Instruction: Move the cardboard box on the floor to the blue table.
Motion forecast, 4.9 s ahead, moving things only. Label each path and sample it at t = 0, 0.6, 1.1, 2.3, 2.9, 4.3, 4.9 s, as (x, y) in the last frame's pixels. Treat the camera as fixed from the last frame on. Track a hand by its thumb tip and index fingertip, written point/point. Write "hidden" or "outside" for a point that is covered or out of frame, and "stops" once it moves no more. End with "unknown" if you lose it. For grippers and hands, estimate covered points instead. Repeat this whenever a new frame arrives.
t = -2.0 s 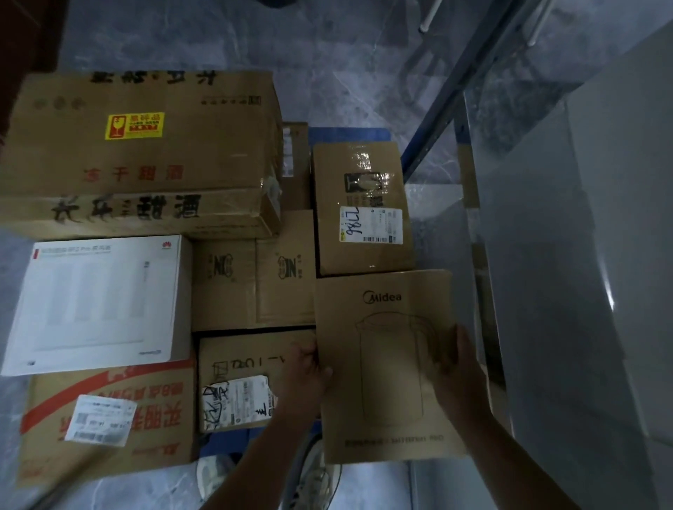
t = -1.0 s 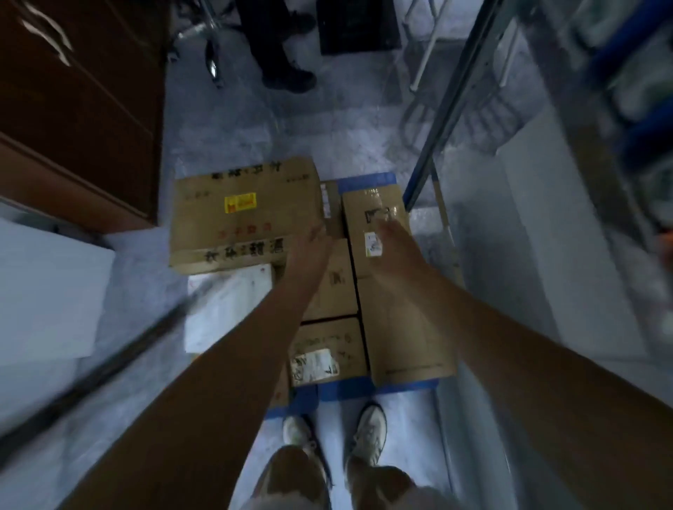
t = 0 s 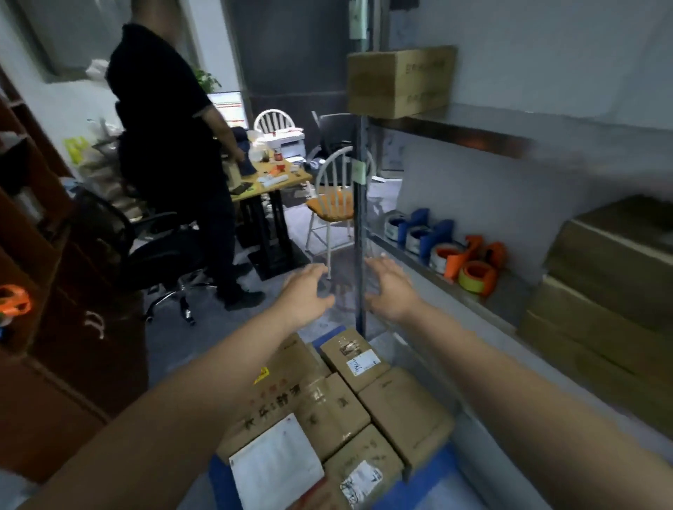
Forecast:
left hand: (334, 295)/(327, 268) outside unknown
right hand: (362, 293)/(367, 256) outside unknown

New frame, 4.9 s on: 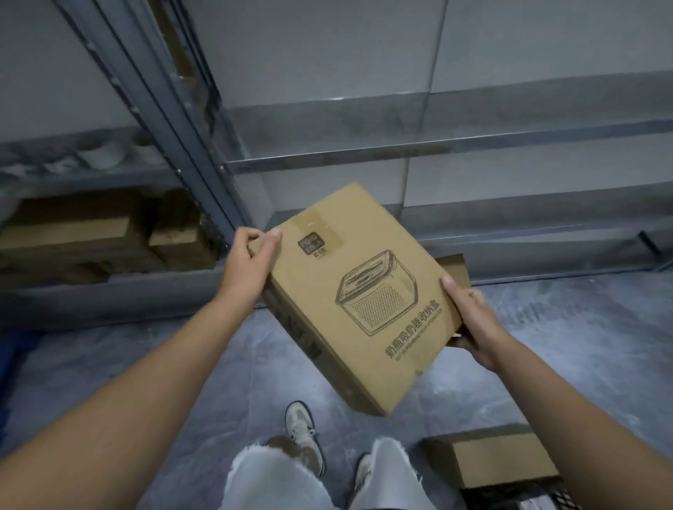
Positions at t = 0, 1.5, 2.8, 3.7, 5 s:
cardboard box with storage container drawing: (357, 298) outside outside outside outside
left hand: (277, 229)/(270, 240) outside outside outside outside
right hand: (442, 278)/(437, 297) outside outside outside outside

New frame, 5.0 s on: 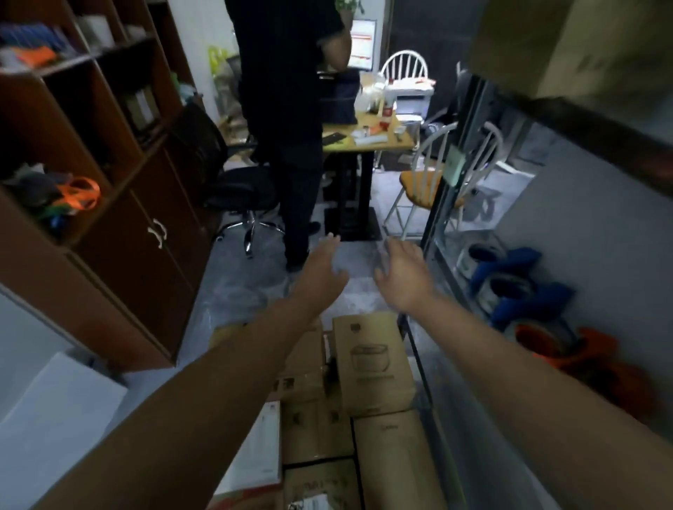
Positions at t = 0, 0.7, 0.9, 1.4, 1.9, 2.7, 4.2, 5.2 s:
left hand: (345, 271)/(336, 239) outside unknown
right hand: (378, 266)/(390, 243) outside unknown

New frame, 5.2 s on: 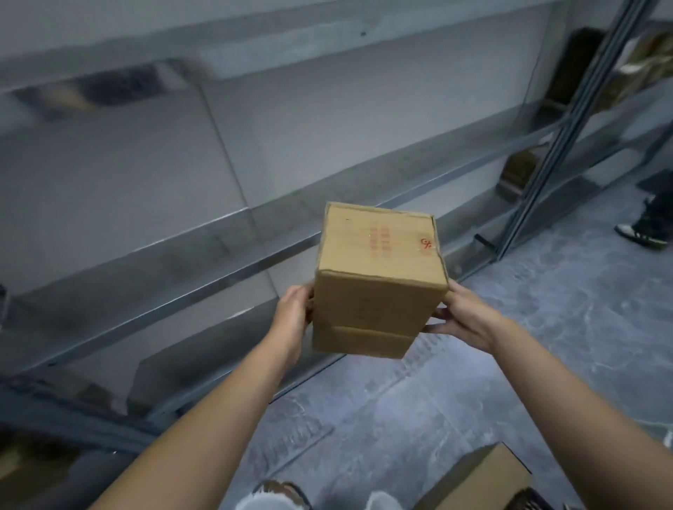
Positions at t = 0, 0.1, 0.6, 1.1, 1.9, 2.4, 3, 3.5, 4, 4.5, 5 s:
small cardboard box with red print and 7786 label: (376, 279) (364, 271) (293, 265) (247, 247) (202, 223) (201, 178) (263, 179) (276, 187) (283, 169) (253, 182) (89, 333)
left hand: (314, 287)/(321, 292) (300, 280)/(309, 288) (204, 258)/(214, 254) (149, 251)/(180, 257) (108, 234)/(163, 230) (180, 215)/(167, 232) (23, 171)/(90, 196) (75, 150)/(175, 188) (129, 140)/(132, 181) (149, 184)/(166, 203) outside/(35, 367)
right hand: (426, 285)/(417, 274) (420, 276)/(407, 266) (360, 200)/(330, 238) (316, 235)/(305, 215) (286, 169)/(273, 183) (285, 214)/(301, 209) (379, 159)/(350, 181) (383, 114)/(346, 149) (424, 92)/(374, 117) (327, 136)/(278, 163) (147, 272)/(122, 305)

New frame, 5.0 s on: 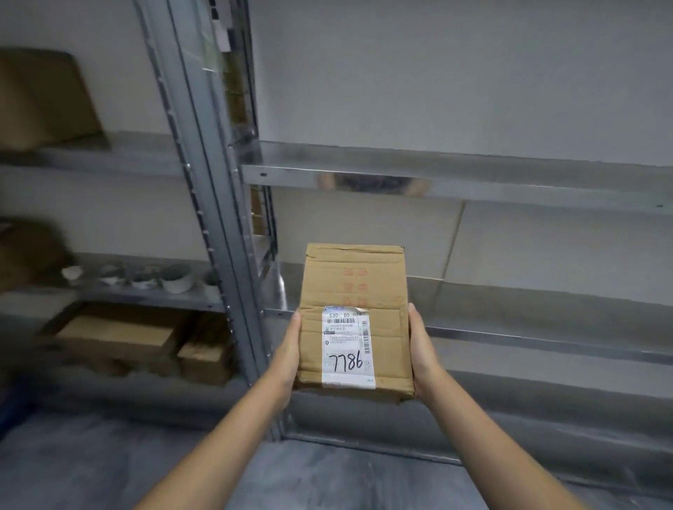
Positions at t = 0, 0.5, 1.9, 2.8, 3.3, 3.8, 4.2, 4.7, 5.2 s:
small cardboard box with red print and 7786 label: (354, 321) (90, 375) outside outside outside outside outside stops
left hand: (300, 313)/(329, 325) (12, 402)/(48, 402) outside outside outside outside outside outside outside
right hand: (407, 305)/(376, 315) (143, 325)/(129, 355) outside outside outside outside outside outside outside

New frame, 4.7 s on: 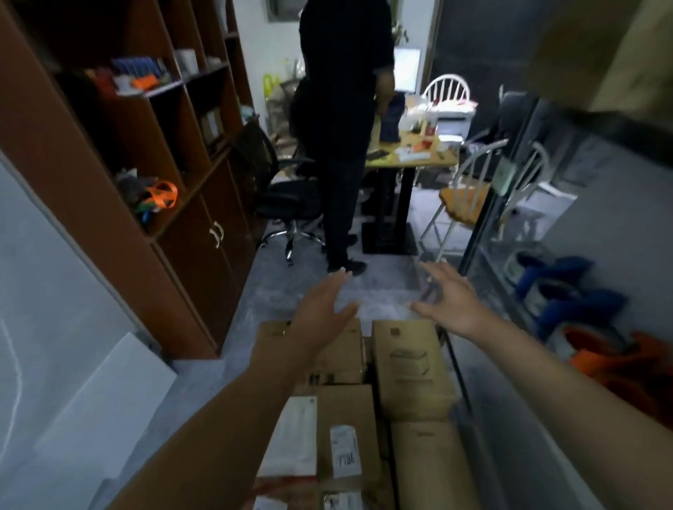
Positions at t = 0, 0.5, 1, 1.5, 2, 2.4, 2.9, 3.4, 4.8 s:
left hand: (357, 301)/(348, 273) (345, 272)/(351, 234) (495, 470)/(520, 385) unknown
right hand: (406, 299)/(421, 260) (403, 300)/(447, 256) outside unknown

